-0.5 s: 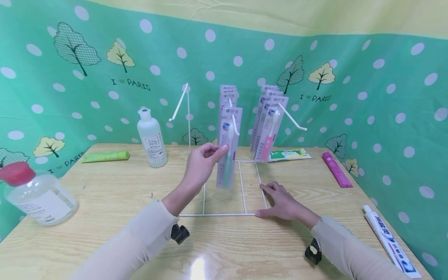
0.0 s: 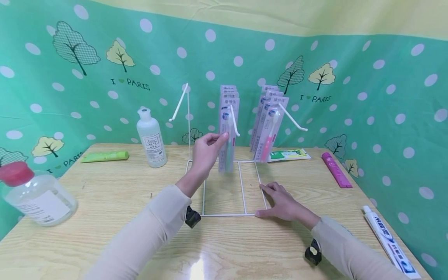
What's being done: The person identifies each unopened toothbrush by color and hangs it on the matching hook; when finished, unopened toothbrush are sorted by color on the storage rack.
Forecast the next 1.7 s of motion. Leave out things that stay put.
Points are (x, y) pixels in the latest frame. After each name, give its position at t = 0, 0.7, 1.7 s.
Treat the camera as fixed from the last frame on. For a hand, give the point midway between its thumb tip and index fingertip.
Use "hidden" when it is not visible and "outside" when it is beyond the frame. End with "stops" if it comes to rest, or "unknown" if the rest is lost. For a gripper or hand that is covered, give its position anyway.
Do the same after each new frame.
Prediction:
left hand: (223, 135) (221, 136) (214, 148)
right hand: (256, 200) (256, 200) (260, 191)

